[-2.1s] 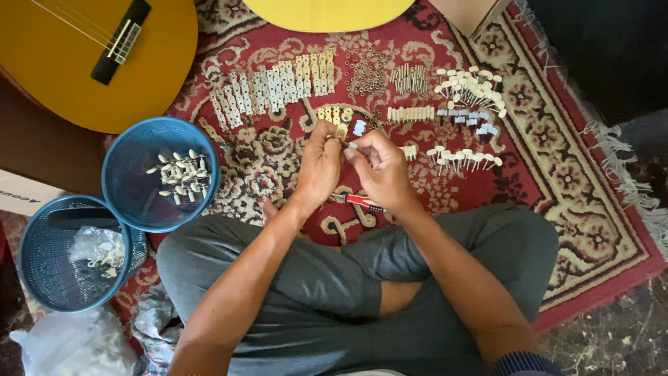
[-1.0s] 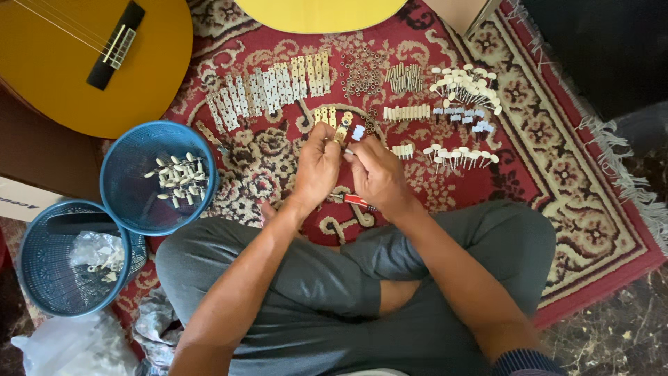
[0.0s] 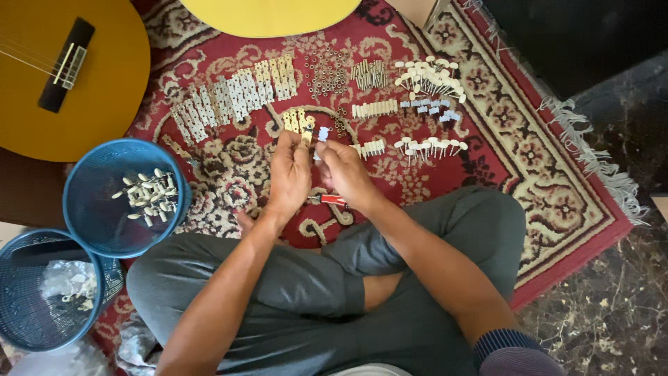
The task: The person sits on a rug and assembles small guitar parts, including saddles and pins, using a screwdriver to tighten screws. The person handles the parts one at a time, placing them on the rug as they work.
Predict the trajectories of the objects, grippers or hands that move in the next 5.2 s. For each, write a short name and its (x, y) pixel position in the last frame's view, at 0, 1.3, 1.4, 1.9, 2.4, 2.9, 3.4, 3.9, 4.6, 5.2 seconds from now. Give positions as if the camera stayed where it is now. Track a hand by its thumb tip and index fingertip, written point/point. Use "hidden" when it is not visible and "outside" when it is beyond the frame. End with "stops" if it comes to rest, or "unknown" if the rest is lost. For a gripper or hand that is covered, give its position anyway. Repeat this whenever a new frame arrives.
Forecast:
gold tuner plate assembly: (306, 138) (298, 137) (300, 136) (295, 135) (292, 135) (294, 134) (316, 138) (326, 145) (331, 146) (322, 154)
pale blue tuning key: (317, 156) (309, 145) (311, 144) (309, 139) (307, 138) (309, 134) (330, 144) (340, 152) (343, 156) (334, 160)
white tuner roller post: hidden hidden hidden hidden hidden (381, 142) (342, 132) hidden hidden hidden
left hand: (300, 147)/(310, 147) (291, 142)/(301, 140) (290, 138)/(300, 135) (290, 135)/(295, 130) (288, 137)/(293, 129) (293, 146)/(293, 126) (316, 149)/(316, 138) (328, 156)/(328, 136) (328, 163)/(325, 138) (330, 168)/(324, 150)
right hand: (321, 146)/(319, 162) (400, 110)/(404, 105) (406, 121)/(404, 117) (386, 148)/(378, 133) (387, 150)/(382, 141) (382, 150)/(384, 145) (348, 136)/(342, 128) (333, 142)/(330, 139) (331, 146)/(333, 135) (335, 143)/(331, 150)

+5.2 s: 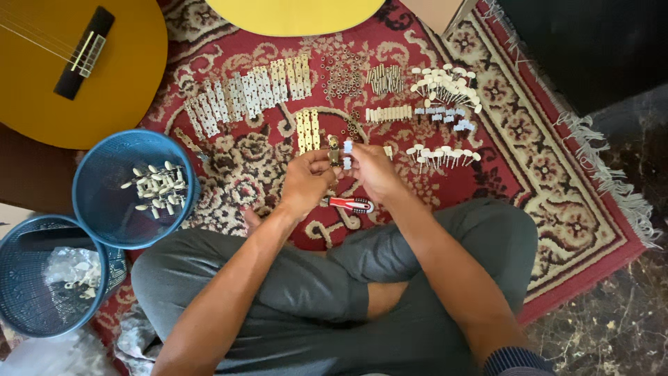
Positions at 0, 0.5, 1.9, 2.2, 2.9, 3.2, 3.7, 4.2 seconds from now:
gold tuner plate assembly: (335, 157) (323, 148) (322, 140) (324, 138) (329, 138) (331, 139) (330, 139) (325, 141)
pale blue tuning key: (347, 163) (337, 152) (335, 144) (333, 140) hidden hidden hidden hidden
left hand: (343, 171)/(337, 153) (333, 161)/(326, 147) (327, 156)/(317, 139) (323, 152)/(314, 130) (322, 156)/(313, 130) (320, 155)/(311, 128) (322, 157)/(313, 132) (325, 155)/(314, 140)
right hand: (348, 146)/(344, 153) (379, 122)/(377, 122) (366, 132)/(362, 131) (344, 145)/(338, 139) (328, 149)/(327, 141) (329, 149)/(329, 141) (328, 146)/(323, 144) (324, 148)/(325, 147)

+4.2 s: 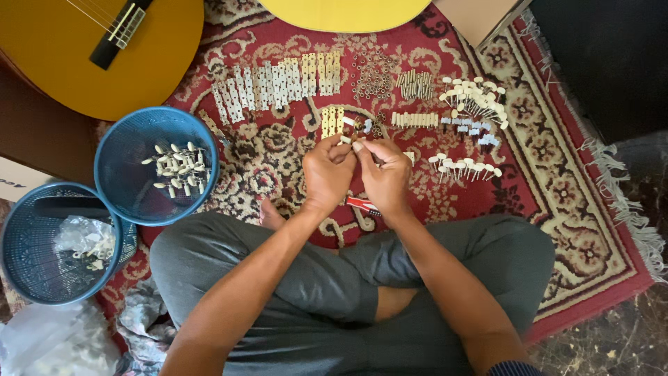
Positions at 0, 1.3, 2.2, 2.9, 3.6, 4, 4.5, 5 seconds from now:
gold tuner plate assembly: (355, 139) (356, 145) (353, 135) (353, 136) (354, 136) (354, 132) (352, 126) (350, 125)
stars-and-stripes screwdriver: (360, 204) (360, 204) (397, 183) (374, 132) (372, 132) (369, 136) (370, 148) (368, 149)
pale blue tuning key: hidden (370, 142) (366, 132) (368, 133) (367, 134) (366, 130) (361, 123) (358, 122)
white tuner roller post: (345, 140) hidden hidden hidden hidden (344, 129) (340, 123) (338, 121)
left hand: (351, 153)/(341, 136) (366, 155)/(356, 142) (360, 145)/(349, 132) (365, 147)/(354, 134) (362, 147)/(352, 133) (356, 145)/(344, 126) (353, 140)/(339, 119) (348, 137)/(335, 117)
right hand: (355, 146)/(356, 145) (377, 143)/(368, 138) (410, 199)/(410, 187) (392, 134)/(386, 133) (385, 139)/(383, 120) (378, 137)/(381, 131) (381, 154)/(375, 139) (379, 156)/(381, 144)

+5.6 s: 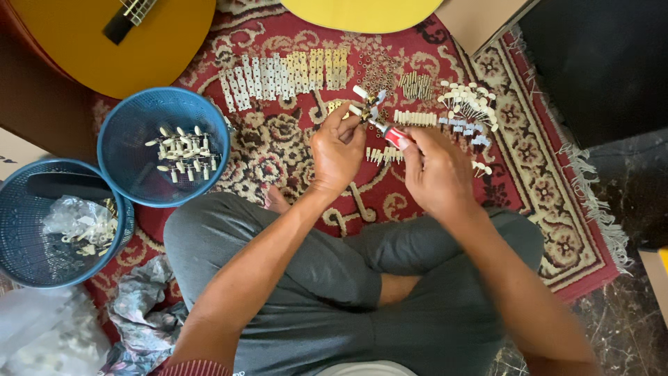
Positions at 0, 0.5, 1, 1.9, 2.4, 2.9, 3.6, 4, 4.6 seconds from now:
gold tuner plate assembly: (366, 114) (364, 113) (366, 115) (367, 115) (368, 115) (372, 118) (375, 120) stops
stars-and-stripes screwdriver: (398, 139) (399, 146) (404, 150) (403, 147) (407, 148) (404, 151) (404, 155) stops
white tuner roller post: (355, 110) (354, 110) (356, 110) (357, 112) (356, 113) (360, 114) (362, 114) (366, 116) (368, 116)
right hand: (407, 145)/(405, 139) (403, 150)/(413, 134) (402, 165)/(417, 146) (418, 154)/(413, 145) (404, 161)/(422, 139) (413, 161)/(413, 151) (409, 164)/(412, 154) (402, 168)/(406, 158) (393, 171)/(412, 150)

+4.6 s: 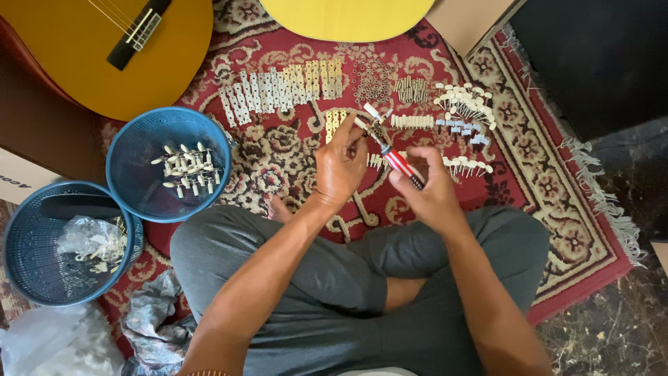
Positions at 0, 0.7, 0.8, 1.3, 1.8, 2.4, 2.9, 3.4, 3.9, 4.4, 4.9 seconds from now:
gold tuner plate assembly: (373, 128) (372, 130) (371, 129) (373, 130) (373, 133) (376, 135) (379, 137) (374, 130) (358, 125) (360, 134) (352, 131)
stars-and-stripes screwdriver: (399, 163) (398, 163) (402, 164) (406, 162) (403, 160) (403, 173) (403, 171) (400, 177) (410, 172) (397, 164) (379, 179)
pale blue tuning key: hidden hidden hidden hidden hidden hidden hidden (387, 132) (374, 123) (376, 131) (366, 129)
left hand: (361, 142)/(354, 115) (364, 143)/(356, 114) (361, 141)/(354, 112) (363, 143)/(357, 113) (367, 148)/(360, 121) (366, 152)/(361, 120) (367, 153)/(363, 122) (371, 150)/(364, 117) (365, 136)/(355, 116) (362, 128)/(362, 125) (353, 125)/(354, 124)
right hand: (389, 175)/(408, 153) (413, 161)/(407, 153) (399, 176)/(418, 159) (397, 171)/(404, 160) (403, 169)/(411, 155) (411, 163)/(407, 173) (392, 177)/(401, 168) (402, 164)/(401, 170) (405, 170)/(403, 168) (374, 165)/(378, 160) (378, 184)/(377, 177)

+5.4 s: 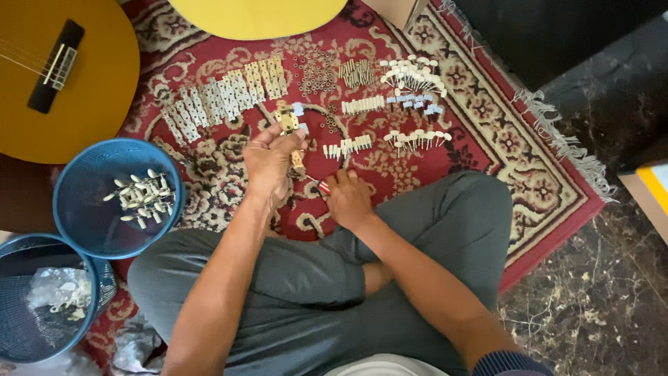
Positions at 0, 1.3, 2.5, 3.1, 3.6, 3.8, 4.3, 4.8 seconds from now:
gold tuner plate assembly: (291, 134) (319, 146) (313, 134) (303, 128) (312, 128) (311, 135) stops
pale blue tuning key: (303, 128) (333, 144) (325, 126) (316, 122) (324, 123) (324, 128) stops
pale blue tuning key: (438, 109) (438, 109) (438, 109) (446, 114) (376, 127) (340, 145) (337, 147) (327, 149)
left hand: (302, 133)/(288, 123) (329, 154)/(322, 137) (316, 139)/(313, 121) (306, 137)/(305, 116) (313, 137)/(311, 116) (316, 142)/(311, 120) stops
right hand: (326, 200)/(332, 186) (335, 142)/(332, 136) (445, 117)/(443, 118) (451, 125)/(450, 123) (376, 133)/(373, 122) (343, 144)/(339, 136) (339, 148)/(336, 140) (334, 150)/(331, 143)

